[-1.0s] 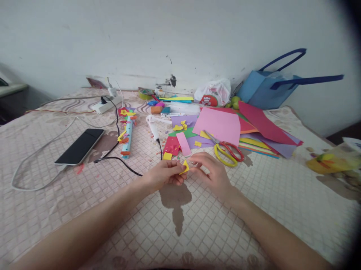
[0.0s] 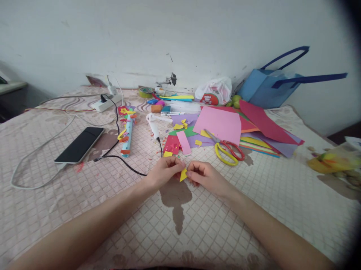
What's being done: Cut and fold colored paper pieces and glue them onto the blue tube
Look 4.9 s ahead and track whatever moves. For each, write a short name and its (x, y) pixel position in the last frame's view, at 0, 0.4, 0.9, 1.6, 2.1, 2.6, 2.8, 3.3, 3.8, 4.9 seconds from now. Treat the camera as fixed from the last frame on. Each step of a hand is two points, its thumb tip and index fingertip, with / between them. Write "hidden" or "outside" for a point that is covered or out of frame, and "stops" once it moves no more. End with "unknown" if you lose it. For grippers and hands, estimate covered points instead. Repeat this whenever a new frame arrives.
small folded yellow paper: (183, 175) (186, 169) (186, 169) (186, 170) (185, 166) (183, 164) (183, 164) (187, 169) (172, 147) (173, 147)
red and yellow scissors: (226, 149) (226, 149) (226, 149) (226, 149) (224, 149) (229, 143) (224, 147) (202, 170) (197, 175) (195, 178)
left hand: (188, 164)/(183, 172) (190, 169)/(184, 174) (190, 168)/(184, 175) (191, 170)/(184, 175) (189, 165)/(184, 171) (187, 163)/(183, 169) (187, 162)/(182, 168) (191, 168)/(187, 173) (175, 146)/(172, 151) (174, 145)/(172, 151)
right hand: (187, 173)/(190, 178) (189, 167)/(192, 173) (191, 165)/(192, 174) (189, 170)/(192, 176) (222, 151)/(232, 149) (227, 145)/(231, 145) (213, 151)/(216, 151) (188, 172)/(193, 177) (190, 180)/(187, 179) (186, 181)/(192, 185)

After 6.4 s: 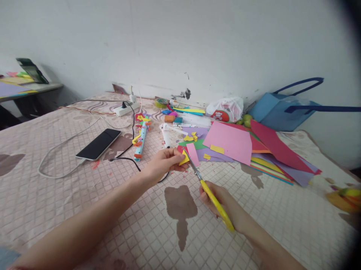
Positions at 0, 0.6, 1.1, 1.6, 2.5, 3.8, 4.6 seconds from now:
small folded yellow paper: (184, 157) (189, 167) (192, 172) (195, 180) (203, 172) (195, 174) (196, 175)
red and yellow scissors: (207, 190) (223, 173) (238, 164) (242, 167) stops
left hand: (186, 156)/(183, 160) (191, 164)/(187, 169) (195, 170)/(190, 175) (199, 179)/(193, 184) (194, 171)/(191, 183) (196, 177)/(193, 168) (193, 178)/(194, 174)
right hand: (198, 196)/(207, 201) (215, 172)/(219, 174) (236, 165)/(241, 161) (196, 181)/(197, 185) (206, 171)/(208, 179) (200, 173)/(201, 176) (202, 178)/(201, 174)

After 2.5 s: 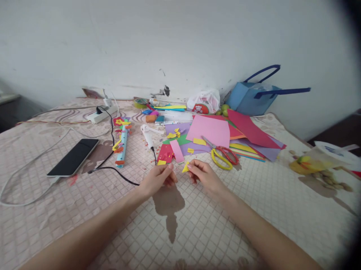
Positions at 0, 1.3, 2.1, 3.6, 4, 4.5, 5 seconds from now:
small folded yellow paper: (186, 168) (177, 171) (179, 172) (176, 175) (175, 172) (179, 177) (179, 180)
left hand: (176, 168)/(176, 180) (178, 174)/(175, 166) (176, 176)/(177, 171) (178, 171)/(176, 170) (180, 176)/(176, 180) (179, 173)/(176, 178) (180, 172)/(177, 181)
right hand: (188, 166)/(190, 174) (181, 170)/(184, 171) (185, 174)/(183, 170) (179, 176)/(183, 181) stops

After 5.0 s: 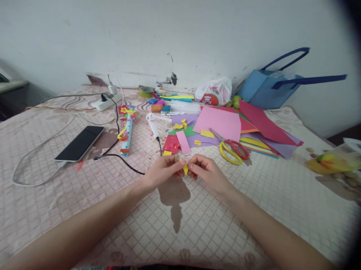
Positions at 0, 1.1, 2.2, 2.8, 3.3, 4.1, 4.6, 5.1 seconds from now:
small folded yellow paper: (186, 170) (185, 167) (185, 172) (183, 165) (185, 169) (185, 167) (186, 165) (186, 160)
left hand: (187, 162)/(184, 171) (190, 176)/(186, 177) (188, 164)/(184, 171) (186, 163)/(181, 168) (187, 163)/(182, 169) (185, 165)/(184, 165) (181, 165)/(184, 162) (186, 165)/(183, 163)
right hand: (189, 165)/(191, 171) (190, 165)/(191, 171) (186, 167)/(190, 172) (183, 170)/(188, 174) (186, 168)/(190, 172) (188, 163)/(189, 168) (193, 165)/(190, 163) (190, 163)/(190, 164)

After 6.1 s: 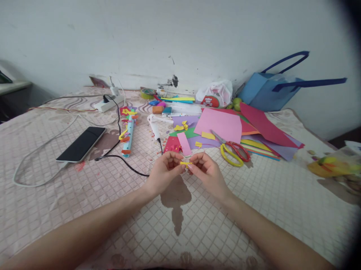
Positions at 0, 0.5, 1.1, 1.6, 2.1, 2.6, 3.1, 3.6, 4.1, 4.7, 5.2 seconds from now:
small folded yellow paper: (185, 164) (185, 163) (185, 164) (184, 162) (185, 166) (186, 172) (187, 175) (187, 171) (186, 167) (185, 171) (186, 166)
left hand: (187, 167)/(182, 160) (187, 166)/(182, 159) (188, 167)/(183, 160) (188, 166)/(184, 170) (189, 169)/(183, 172) (189, 167)/(184, 172) (191, 175)/(184, 178) (193, 178)/(186, 181) (189, 171)/(184, 175) (187, 165)/(182, 170) (189, 168)/(184, 168)
right hand: (190, 165)/(192, 162) (191, 163)/(192, 161) (189, 167)/(190, 171) (190, 164)/(190, 170) (190, 167)/(193, 172) (188, 171)/(192, 175) (188, 169)/(191, 174) (189, 167)/(192, 174) (188, 169)/(191, 174) (186, 171)/(191, 176) (187, 172)/(191, 176)

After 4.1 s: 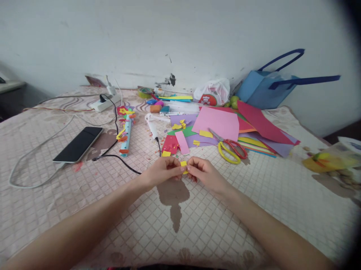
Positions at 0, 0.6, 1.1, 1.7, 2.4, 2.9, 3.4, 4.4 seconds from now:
left hand: (187, 169)/(182, 173) (185, 163)/(180, 169) (187, 166)/(182, 167) (185, 165)/(183, 166) (182, 166)/(180, 163) (177, 166)/(181, 162) (184, 166)/(181, 163) (184, 164)/(179, 161)
right hand: (185, 167)/(189, 172) (184, 169)/(188, 174) (184, 170)/(188, 174) (182, 170)/(188, 175) (189, 166)/(188, 165) (191, 164)/(187, 162) (188, 164)/(188, 163) (186, 163)/(190, 160)

